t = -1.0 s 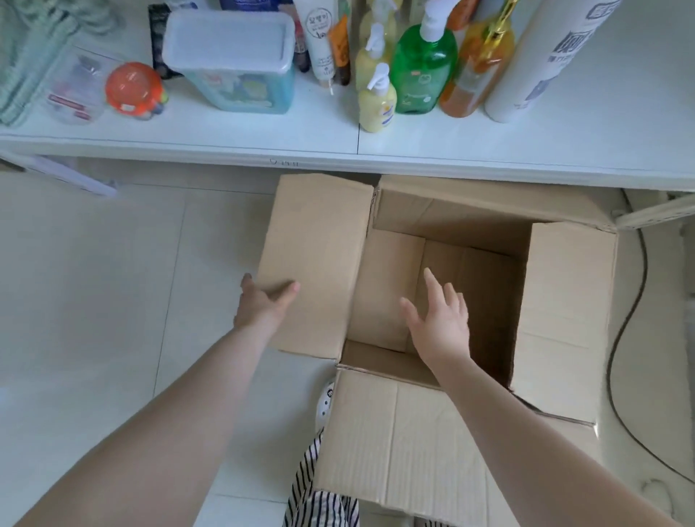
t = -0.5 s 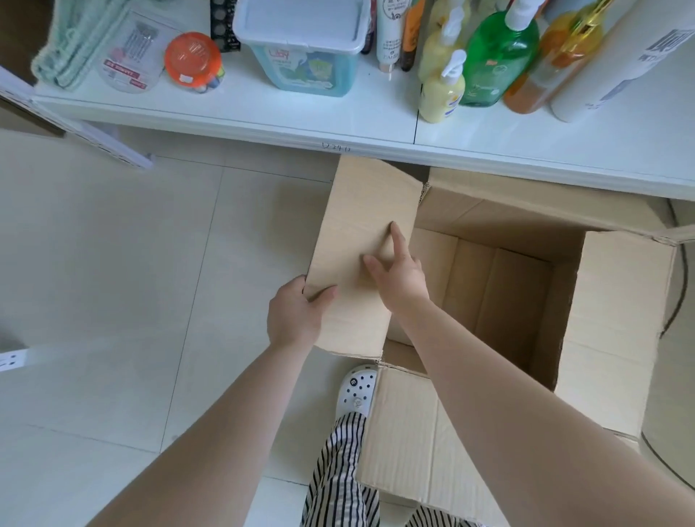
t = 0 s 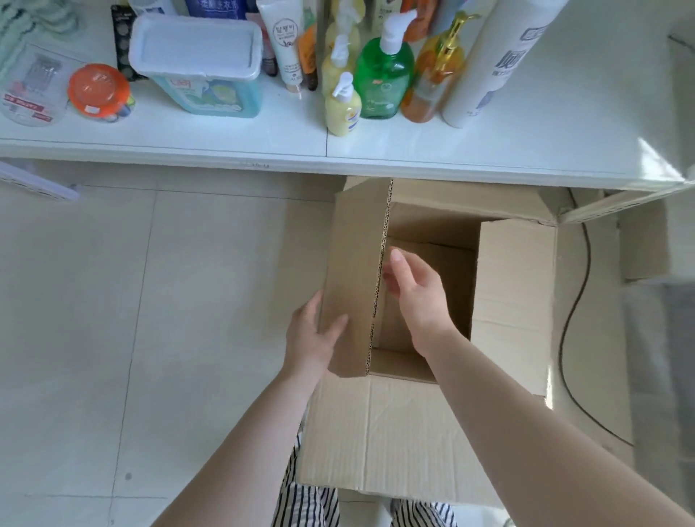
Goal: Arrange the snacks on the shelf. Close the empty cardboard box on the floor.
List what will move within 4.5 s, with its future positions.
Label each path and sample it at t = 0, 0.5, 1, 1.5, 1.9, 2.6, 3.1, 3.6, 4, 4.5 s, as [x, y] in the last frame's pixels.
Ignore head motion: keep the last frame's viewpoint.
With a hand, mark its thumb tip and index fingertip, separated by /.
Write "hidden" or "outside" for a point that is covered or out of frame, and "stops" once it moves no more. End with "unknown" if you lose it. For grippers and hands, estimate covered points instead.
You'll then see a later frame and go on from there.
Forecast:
brown cardboard box: [434, 310] [436, 322] [439, 322] [446, 334] [453, 343] [477, 303] [446, 287] [440, 290] [443, 317] [434, 336]
left hand: [348, 312]/[334, 291] [360, 321]/[315, 294] [357, 369]/[293, 354] [370, 431]/[289, 436] [368, 477]/[375, 498] [405, 361]/[388, 357] [401, 298]/[343, 255] [392, 302]/[324, 261] [392, 335]/[324, 298] [383, 335]/[314, 299]
right hand: [390, 250]/[383, 253] [463, 314]/[513, 290] [474, 355]/[529, 332] [472, 452]/[537, 434] [501, 487]/[550, 509] [554, 375]/[560, 377] [484, 306]/[538, 285] [486, 310]/[548, 285] [490, 339]/[551, 311] [487, 337]/[550, 311]

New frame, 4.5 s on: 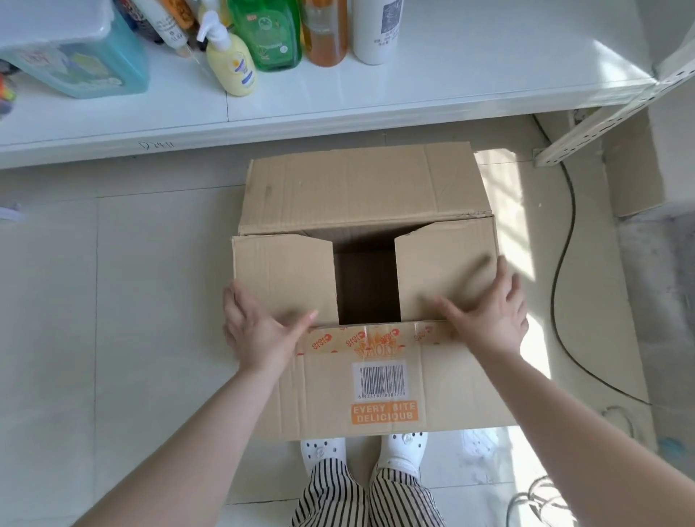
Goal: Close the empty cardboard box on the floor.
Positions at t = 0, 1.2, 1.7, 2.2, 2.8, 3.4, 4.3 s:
brown cardboard box: [371, 304] [373, 340] [369, 333] [369, 327] [291, 311] [170, 356] outside
left hand: [314, 310]/[230, 280] [237, 253]/[220, 255] [260, 319]/[237, 319] [260, 329]/[246, 336] [180, 349]/[174, 359] [64, 436]/[73, 448] outside
right hand: [434, 297]/[504, 257] [497, 227]/[526, 232] [475, 299]/[522, 299] [470, 302]/[491, 305] [376, 252]/[400, 252] [226, 270]/[258, 260] outside

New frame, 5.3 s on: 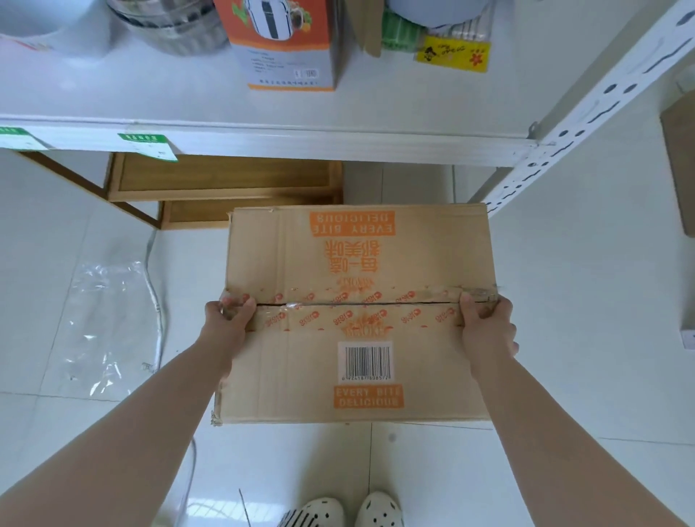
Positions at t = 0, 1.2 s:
left hand: [252, 295]/[233, 302] [244, 272]/[238, 276]
right hand: [470, 293]/[493, 299] [465, 280]/[474, 292]

